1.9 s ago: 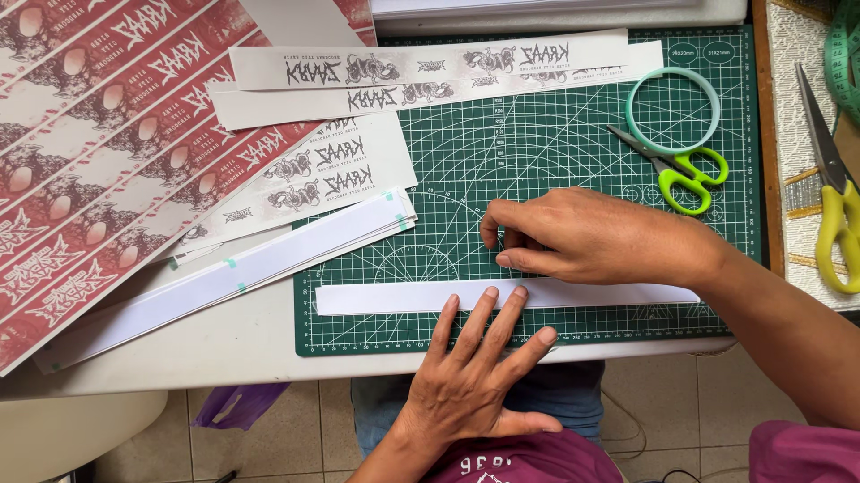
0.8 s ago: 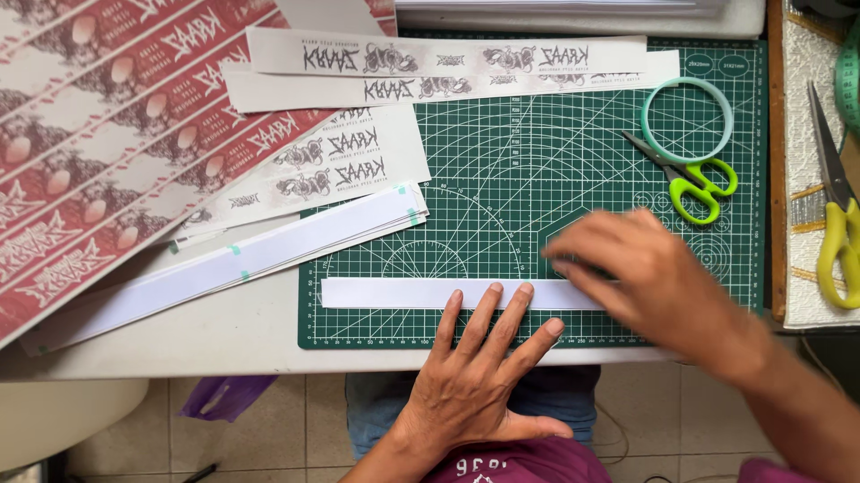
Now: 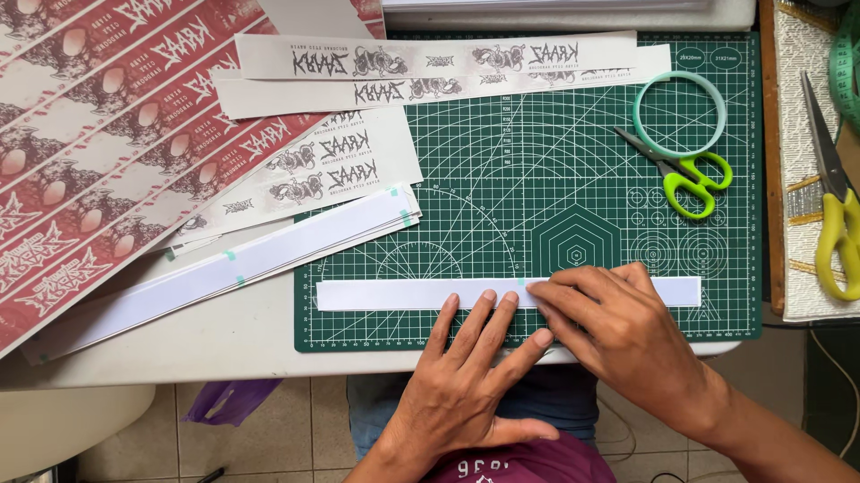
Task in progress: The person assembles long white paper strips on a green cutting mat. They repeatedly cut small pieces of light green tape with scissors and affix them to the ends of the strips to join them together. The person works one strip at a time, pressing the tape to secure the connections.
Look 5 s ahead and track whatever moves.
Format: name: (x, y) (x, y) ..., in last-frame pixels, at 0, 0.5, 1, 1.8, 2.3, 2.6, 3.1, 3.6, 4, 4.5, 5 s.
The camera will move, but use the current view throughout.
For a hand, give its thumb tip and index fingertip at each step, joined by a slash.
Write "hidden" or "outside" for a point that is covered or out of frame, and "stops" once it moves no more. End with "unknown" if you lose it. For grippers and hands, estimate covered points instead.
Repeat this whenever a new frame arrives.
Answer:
left hand: (555, 439)/(544, 330) (559, 442)/(550, 330) (564, 445)/(554, 330) (559, 436)/(545, 321) (553, 425)/(531, 311) (535, 418)/(522, 318) (446, 410)/(412, 318) (452, 426)/(408, 317) (450, 423)/(399, 314) (446, 411)/(417, 315) (422, 399)/(364, 307)
right hand: (544, 318)/(537, 285) (545, 317)/(534, 288) (540, 304)/(529, 281) (546, 320)/(527, 279) (540, 325)/(521, 277) (539, 328)/(521, 281) (541, 328)/(520, 280) (547, 307)/(530, 277) (542, 332)/(524, 282) (543, 327)/(526, 278) (551, 326)/(532, 282)

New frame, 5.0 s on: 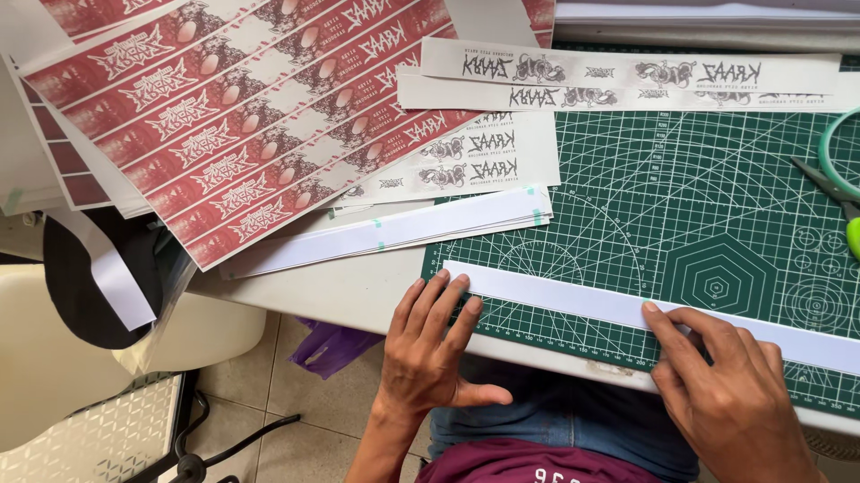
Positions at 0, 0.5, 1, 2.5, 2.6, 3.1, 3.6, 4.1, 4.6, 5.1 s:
small light green tape piece: hidden hidden hidden (522, 305) (521, 285) (468, 263) (471, 262) (470, 264) hidden hidden
left hand: (513, 401)/(477, 299) (513, 406)/(483, 308) (513, 411)/(483, 309) (536, 407)/(498, 288) (537, 407)/(501, 290) (538, 414)/(503, 293) (540, 418)/(505, 292) (539, 414)/(502, 291) (541, 413)/(503, 290) (541, 416)/(492, 311)
right hand: (663, 366)/(650, 314) (670, 375)/(659, 323) (673, 377)/(663, 325) (530, 304)/(548, 277) (528, 287)/(533, 256) (460, 265)/(459, 230) (468, 261)/(455, 231) (466, 265)/(451, 233) (475, 269)/(472, 231) (504, 289)/(480, 266)

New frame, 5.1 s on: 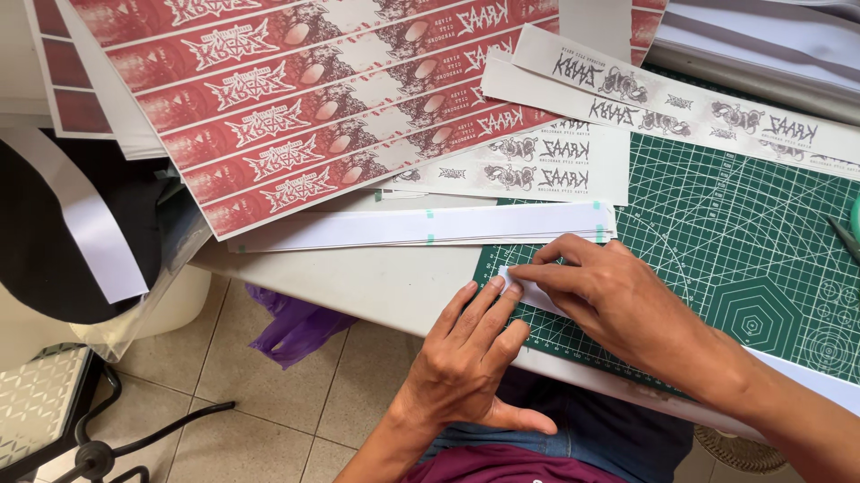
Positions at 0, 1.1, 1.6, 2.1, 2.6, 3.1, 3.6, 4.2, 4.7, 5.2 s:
left hand: (559, 429)/(517, 320) (562, 421)/(514, 322) (553, 437)/(510, 327) (559, 424)/(512, 319) (558, 420)/(511, 318) (562, 418)/(511, 315) (551, 407)/(503, 310) (522, 387)/(484, 295) outside/(628, 362) outside/(637, 364)
right hand: (538, 300)/(515, 273) (552, 292)/(522, 271) (548, 316)/(535, 287) (539, 311)/(524, 286) (531, 293)/(515, 276) (531, 288)/(514, 271) (526, 297)/(504, 272) (597, 380)/(622, 338) (670, 410)/(671, 393) (651, 407)/(666, 396)

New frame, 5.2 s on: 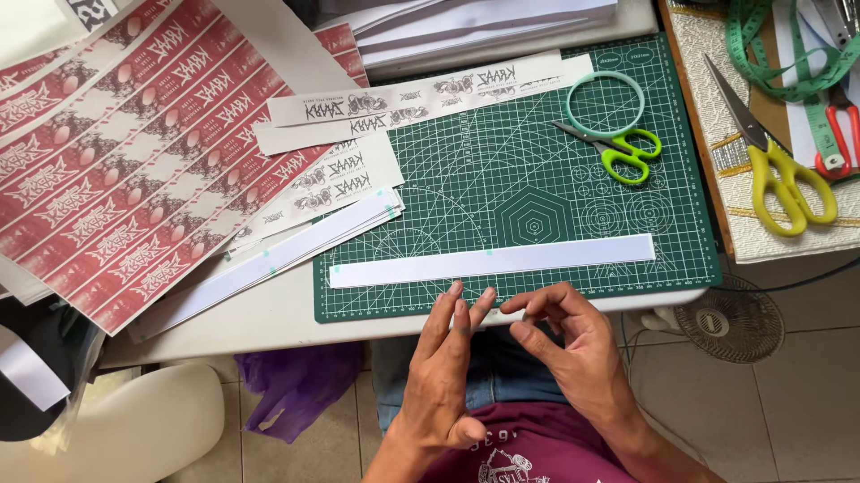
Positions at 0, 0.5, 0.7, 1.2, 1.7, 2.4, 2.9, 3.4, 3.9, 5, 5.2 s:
small light green tape piece: hidden (501, 334) (523, 346) (725, 285) (661, 235) (650, 243) hidden hidden hidden (666, 253) hidden
left hand: (487, 430)/(459, 296) (512, 444)/(484, 322) (497, 418)/(472, 307) (665, 388)/(673, 301) (686, 394)/(683, 300) (695, 402)/(683, 299) (699, 393)/(681, 291) (705, 401)/(681, 289) (707, 395)/(679, 283) (718, 389)/(665, 282) (719, 391)/(663, 286)
right hand: (517, 329)/(529, 315) (513, 339)/(528, 325) (535, 351)/(554, 339) (738, 289)/(751, 264) (667, 242)/(655, 219) (657, 251)/(645, 236) (646, 247)/(650, 235) (661, 240)/(636, 238) (658, 241)/(633, 235) (691, 270)/(677, 248) (690, 268)/(676, 248)

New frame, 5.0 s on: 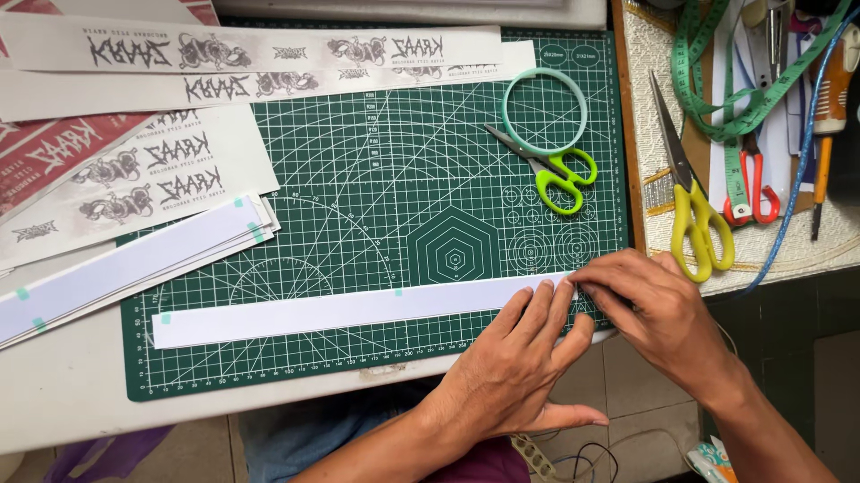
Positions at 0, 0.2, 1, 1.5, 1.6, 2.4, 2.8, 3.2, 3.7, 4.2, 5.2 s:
small light green tape piece: (570, 276) hidden hidden hidden hidden hidden (577, 333) (555, 318) (564, 309) (551, 310) (549, 310)
left hand: (608, 426)/(569, 312) (609, 428)/(566, 315) (609, 431)/(565, 315) (605, 433)/(561, 320) (605, 432)/(560, 321) (595, 416)/(561, 298) (576, 451)/(569, 296) (571, 440)/(568, 298) (540, 288)/(553, 276) (540, 294)/(556, 284) (555, 288)/(548, 284)
right hand: (591, 296)/(581, 273) (590, 295)/(580, 273) (589, 292)/(576, 271) (585, 293)/(572, 270) (584, 291)/(572, 270) (576, 324)/(571, 289) (598, 330)/(593, 307) (566, 328)/(589, 311) (598, 325)/(603, 317) (597, 324)/(600, 317) (603, 314)/(598, 307)

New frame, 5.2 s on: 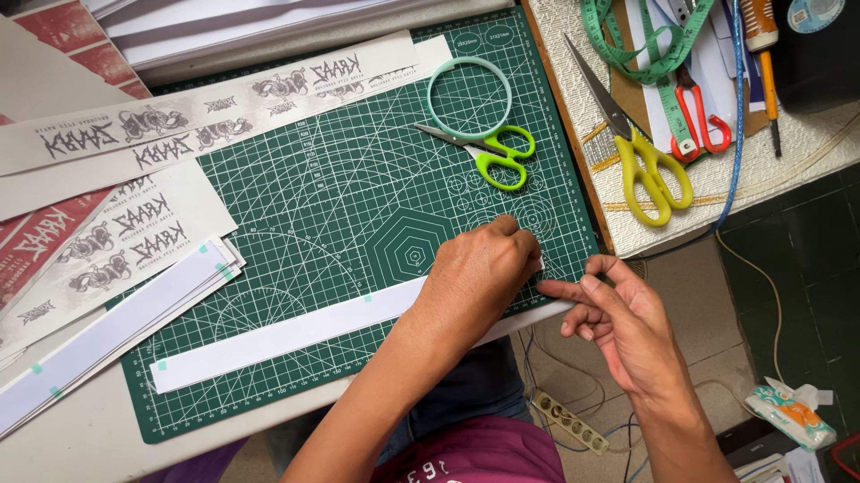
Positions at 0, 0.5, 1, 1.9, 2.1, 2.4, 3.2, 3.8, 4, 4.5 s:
small light green tape piece: (537, 283) (541, 285) (548, 257) (546, 240) (546, 243) (545, 244) (545, 234) stops
left hand: (532, 261)/(525, 258) (534, 260)/(523, 259) (538, 252)/(527, 249) (529, 251)/(520, 243) stops
right hand: (590, 275)/(585, 270) (598, 281)/(591, 273) (563, 270)/(558, 251) (551, 275)/(550, 259) (551, 277)/(554, 260) (557, 279)/(555, 260) (556, 278)/(551, 260) stops

